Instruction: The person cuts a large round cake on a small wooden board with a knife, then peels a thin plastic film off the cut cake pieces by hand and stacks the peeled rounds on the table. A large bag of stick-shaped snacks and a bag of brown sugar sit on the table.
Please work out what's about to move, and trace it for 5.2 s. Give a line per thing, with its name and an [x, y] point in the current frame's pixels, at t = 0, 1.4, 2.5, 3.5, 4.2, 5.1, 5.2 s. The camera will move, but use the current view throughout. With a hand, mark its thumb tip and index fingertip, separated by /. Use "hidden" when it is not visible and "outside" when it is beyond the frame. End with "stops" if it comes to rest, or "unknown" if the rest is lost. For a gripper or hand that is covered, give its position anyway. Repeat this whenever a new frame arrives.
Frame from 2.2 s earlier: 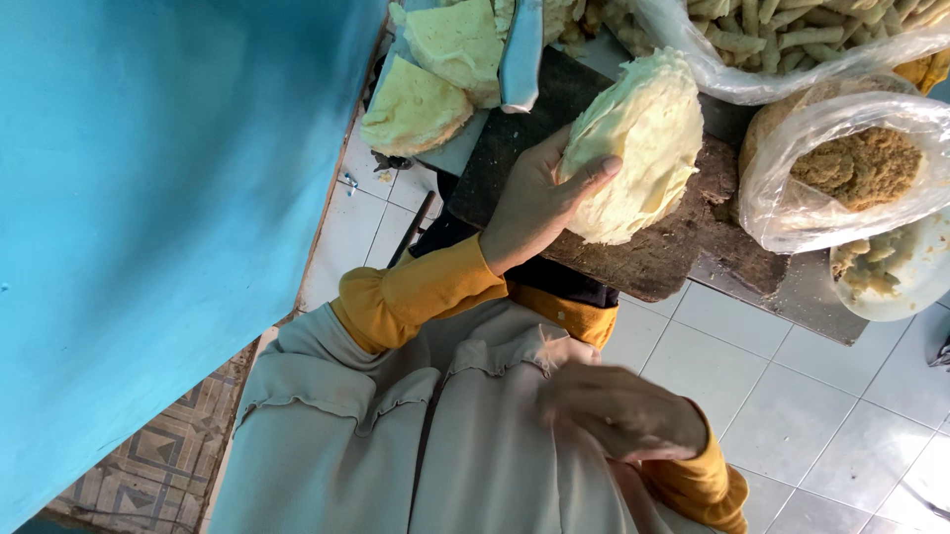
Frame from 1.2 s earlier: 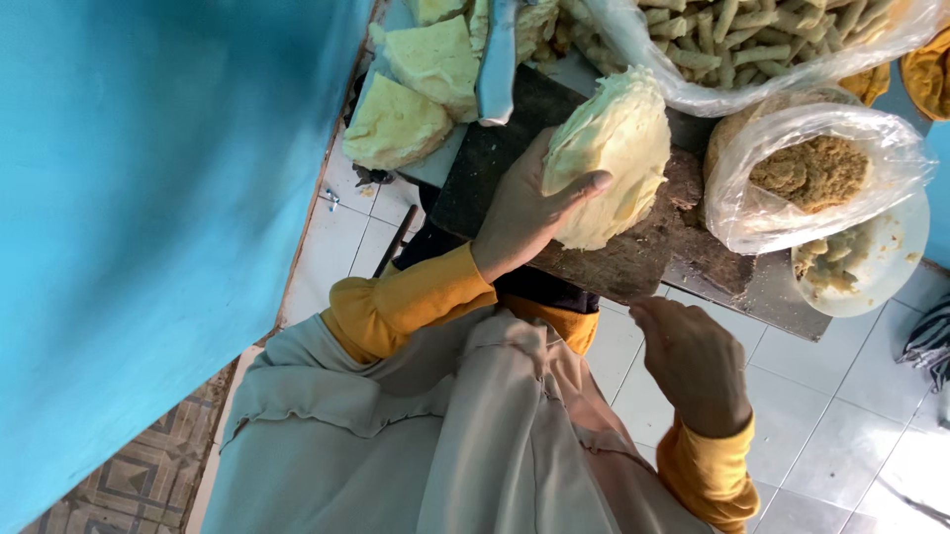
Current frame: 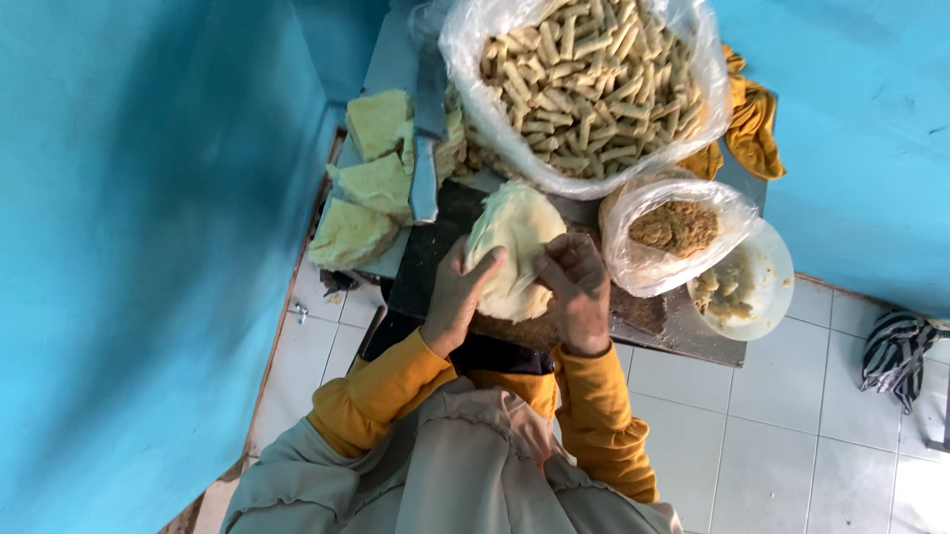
stack of thin round pastry wrappers: [514, 249] [429, 298] [406, 325] [514, 226] [512, 234] [502, 270] [503, 265]
torn thin round pastry wrapper: [527, 255] [638, 277] [528, 267] stops
left hand: [497, 251]/[500, 242] [386, 311]/[404, 280] [348, 329]/[375, 303] [454, 214]/[483, 201] [453, 221]/[482, 210] [452, 267]/[485, 254] [451, 269]/[484, 257]
right hand: [541, 261]/[548, 246] [652, 263]/[640, 259] [513, 326]/[510, 306] [528, 317]/[519, 306] [553, 326]/[519, 319] [500, 331]/[546, 285] [491, 336]/[500, 307]

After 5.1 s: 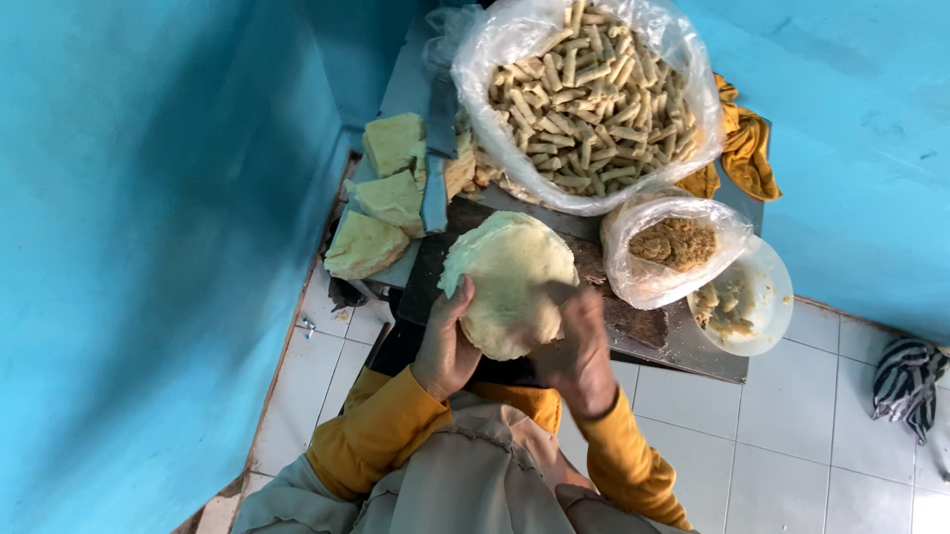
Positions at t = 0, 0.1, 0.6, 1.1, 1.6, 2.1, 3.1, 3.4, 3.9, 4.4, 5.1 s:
stack of thin round pastry wrappers: [508, 283] [508, 279] [526, 272] [535, 251] [524, 255] [518, 270] [437, 270] [350, 230] [397, 244] [422, 251] [486, 271]
thin round pastry wrapper: hidden hidden [533, 272] [540, 253] [532, 257] [534, 267] [627, 306] [559, 284] [534, 293] [538, 293] [562, 287]
left hand: [459, 279]/[491, 268] [458, 281]/[490, 271] [503, 293]/[515, 257] [523, 288]/[520, 229] [516, 282]/[515, 241] [509, 292]/[509, 256] [385, 317]/[385, 300] [292, 281]/[308, 233] [338, 279]/[355, 244] [364, 279]/[384, 251] [440, 286]/[464, 265]
right hand: [505, 342]/[550, 296] [496, 347]/[505, 319] [529, 310]/[529, 299] [535, 299]/[539, 291] [538, 298]/[541, 265] [523, 290]/[539, 266] [665, 279]/[661, 248] [601, 276]/[594, 244] [566, 283]/[571, 268] [576, 291]/[585, 274] [558, 328]/[559, 333]

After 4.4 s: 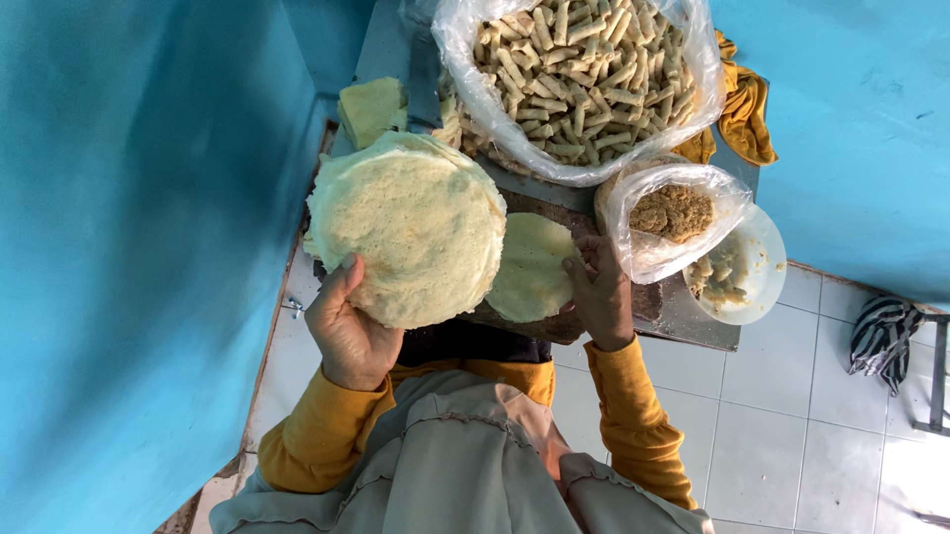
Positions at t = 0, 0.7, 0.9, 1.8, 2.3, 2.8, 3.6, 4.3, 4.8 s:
stack of thin round pastry wrappers: [408, 228] [476, 248] [504, 258] [520, 255] [517, 263] [516, 276] [491, 274] [369, 234] [383, 228]
thin round pastry wrapper: [530, 267] [556, 263] hidden hidden hidden hidden hidden hidden hidden
thin round pastry wrapper: hidden hidden hidden [528, 255] [531, 259] [535, 264] [595, 268] [524, 263] [528, 265]
left hand: [348, 260]/[367, 230] [428, 266]/[453, 242] [460, 268]/[485, 242] [511, 297]/[502, 240] [519, 301]/[511, 243] [514, 292]/[512, 249] [459, 290]/[469, 254] [305, 277]/[320, 227] [315, 266]/[332, 218]
right hand: [568, 264]/[577, 246] [552, 305]/[554, 311] [507, 323]/[502, 310] [534, 295]/[527, 285] [526, 294]/[533, 278] [534, 276]/[536, 260] [630, 251]/[624, 237] [550, 246]/[555, 236] [569, 267]/[579, 254]

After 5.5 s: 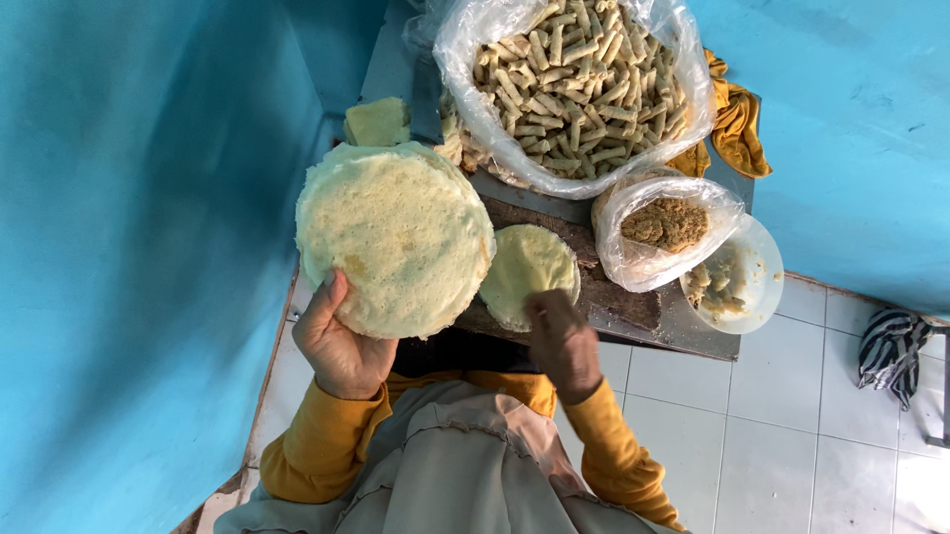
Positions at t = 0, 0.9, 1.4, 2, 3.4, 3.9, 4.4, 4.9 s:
stack of thin round pastry wrappers: [395, 239] [405, 239] [419, 242] [447, 252] [513, 273] [510, 283] [509, 294] [441, 276]
thin round pastry wrapper: hidden hidden hidden hidden [524, 273] [536, 285] [569, 286] [627, 301]
left hand: [332, 277]/[349, 231] [342, 275]/[358, 229] [359, 276]/[381, 236] [387, 280]/[407, 245] [477, 292]/[510, 269] [504, 303]/[512, 280] [494, 309]/[502, 298] [398, 302]/[409, 268]
right hand: [528, 301]/[528, 303] [528, 323]/[528, 318] [573, 282]/[579, 268] [574, 274]/[577, 266] [525, 314]/[527, 307] [568, 284]/[558, 278] [588, 271]/[587, 268] [658, 259]/[656, 255]

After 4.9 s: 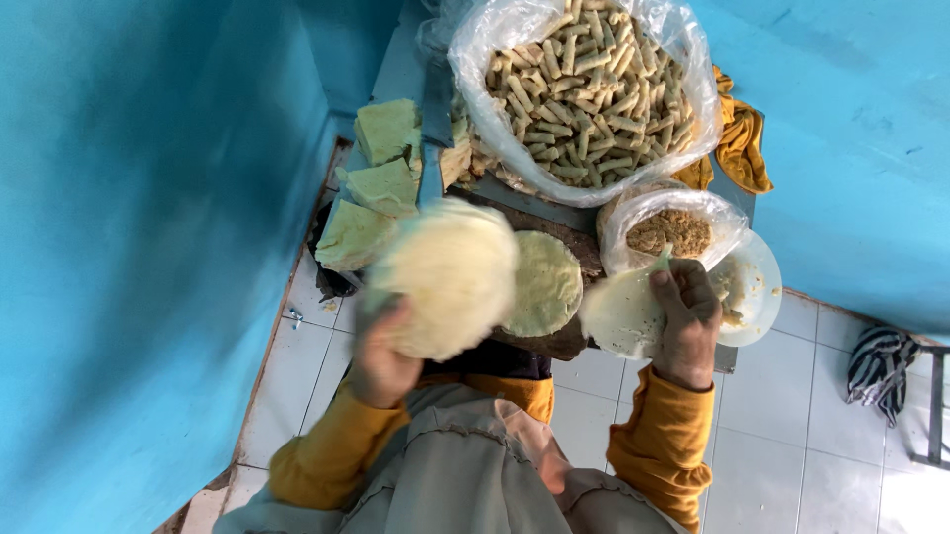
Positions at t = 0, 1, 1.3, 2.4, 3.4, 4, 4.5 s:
stack of thin round pastry wrappers: [444, 279] [384, 252] [392, 254] [502, 274] [517, 289] [513, 304] [517, 315]
thin round pastry wrapper: [628, 310] [525, 282] [528, 283] [525, 260] stops
left hand: [400, 303]/[412, 269] [329, 291]/[338, 251] [336, 292]/[350, 248] [474, 309]/[483, 307] [509, 326]/[516, 304] [499, 330]/[509, 306] [508, 333]/[516, 304]
right hand: [660, 269]/[658, 266] [564, 278]/[576, 259] [566, 275]/[579, 260] [527, 332]/[532, 318] [565, 297]/[558, 292] [564, 284]/[559, 286] [563, 289]/[572, 287]

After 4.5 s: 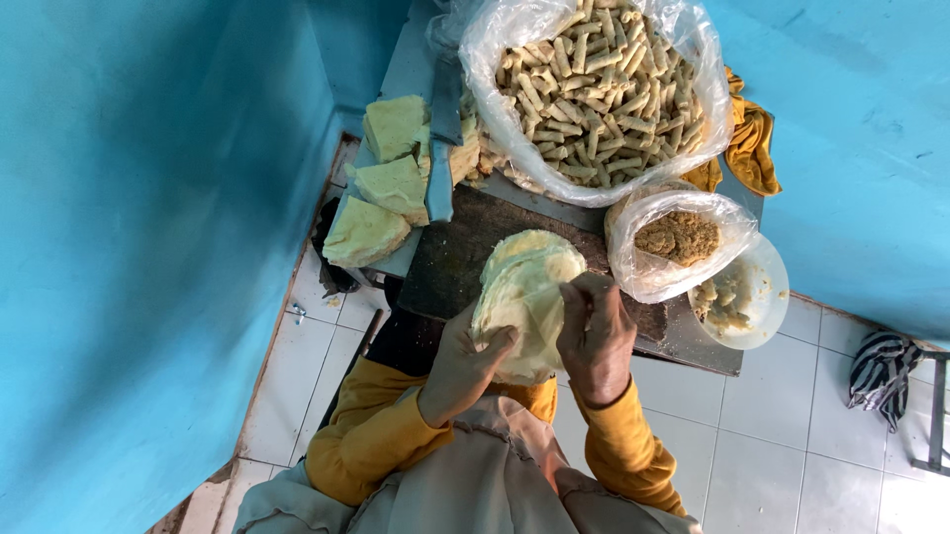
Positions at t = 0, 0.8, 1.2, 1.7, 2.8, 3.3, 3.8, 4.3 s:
stack of thin round pastry wrappers: [522, 314] [525, 328] [518, 335] [358, 273] [387, 274] [390, 275] [421, 285] [510, 303]
thin round pastry wrapper: [546, 309] [551, 319] [579, 311] [620, 307] [532, 283] [529, 285] [540, 286] [574, 276]
left hand: [513, 332]/[522, 303] [515, 341]/[525, 307] [490, 344]/[500, 320] [351, 340]/[328, 322] [341, 318]/[336, 326] [349, 315]/[343, 329] [383, 324]/[377, 331] [474, 309]/[494, 304]
right hand: [569, 289]/[578, 287] [556, 289]/[568, 284] [605, 284]/[599, 287] [638, 268]/[632, 257] [548, 251]/[546, 240] [534, 241]/[533, 235] [572, 310]/[568, 303] [509, 366]/[512, 349]

